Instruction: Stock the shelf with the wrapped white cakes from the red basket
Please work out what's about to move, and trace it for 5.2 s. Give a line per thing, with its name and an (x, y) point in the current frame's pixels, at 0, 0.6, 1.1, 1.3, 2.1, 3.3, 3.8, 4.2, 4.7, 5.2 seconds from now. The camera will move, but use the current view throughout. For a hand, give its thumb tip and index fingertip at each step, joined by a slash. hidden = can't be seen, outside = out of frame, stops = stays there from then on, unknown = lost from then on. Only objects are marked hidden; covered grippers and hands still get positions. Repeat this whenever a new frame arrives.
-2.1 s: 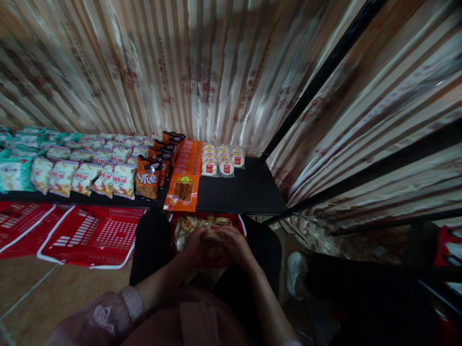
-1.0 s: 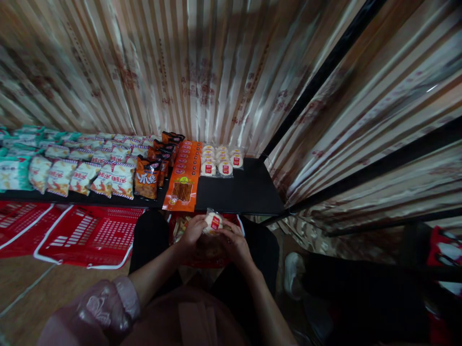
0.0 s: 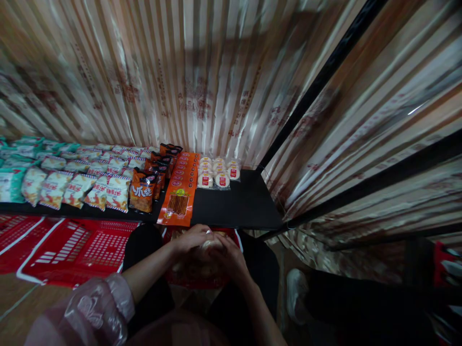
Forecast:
wrapped white cake with red label: (212, 244) (226, 222) (232, 212) (234, 207) (243, 189) (237, 181) stops
left hand: (215, 238)/(214, 239) (222, 214)/(223, 213) (231, 205)/(231, 202) (231, 200)/(234, 198) (235, 187)/(238, 181) (228, 191)/(232, 183) (226, 192)/(232, 183) (227, 192)/(232, 183) (225, 185)/(227, 174) (226, 186)/(226, 174)
right hand: (214, 252)/(213, 234) (227, 222)/(228, 219) (234, 210)/(234, 211) (237, 205)/(237, 206) (246, 188)/(248, 190) (241, 178)/(242, 181) (239, 178)/(242, 179) (239, 177)/(245, 175) (237, 178)/(243, 173) (235, 177)/(241, 173)

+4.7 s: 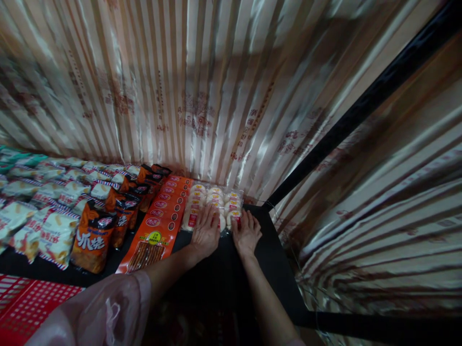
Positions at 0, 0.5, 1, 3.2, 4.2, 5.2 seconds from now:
wrapped white cake with red label: hidden hidden hidden hidden outside (188, 345)
right hand: (236, 219)/(243, 212) (233, 218)/(241, 211) (234, 224)/(242, 216) outside/(185, 339) (187, 341)/(186, 333) (206, 342)/(206, 320)

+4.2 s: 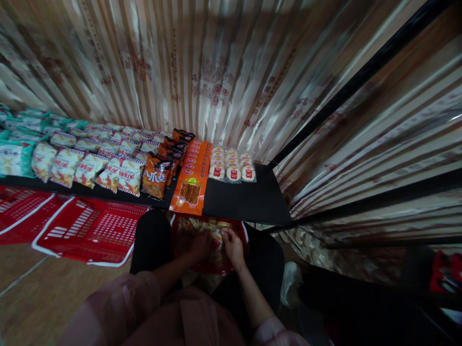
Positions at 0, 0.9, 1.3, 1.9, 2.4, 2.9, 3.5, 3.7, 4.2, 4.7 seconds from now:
wrapped white cake with red label: (217, 240) (229, 229) (233, 223) (231, 213) (235, 207) (238, 203) (251, 192) (255, 187) (257, 181) (256, 178)
left hand: (211, 237)/(211, 240) (222, 229)/(225, 228) (224, 222)/(227, 221) (223, 213)/(223, 210) (225, 210)/(226, 208) (227, 208)/(229, 203) (243, 198)/(244, 193) (250, 193)/(249, 190) (253, 187)/(251, 183) (252, 183)/(249, 176)
right hand: (223, 232)/(221, 232) (241, 223)/(236, 220) (241, 219)/(239, 215) (239, 214)/(245, 207) (242, 211)/(242, 206) (243, 207)/(244, 200) (252, 195)/(256, 189) (253, 192)/(258, 186) (254, 187)/(260, 179) (254, 183)/(259, 176)

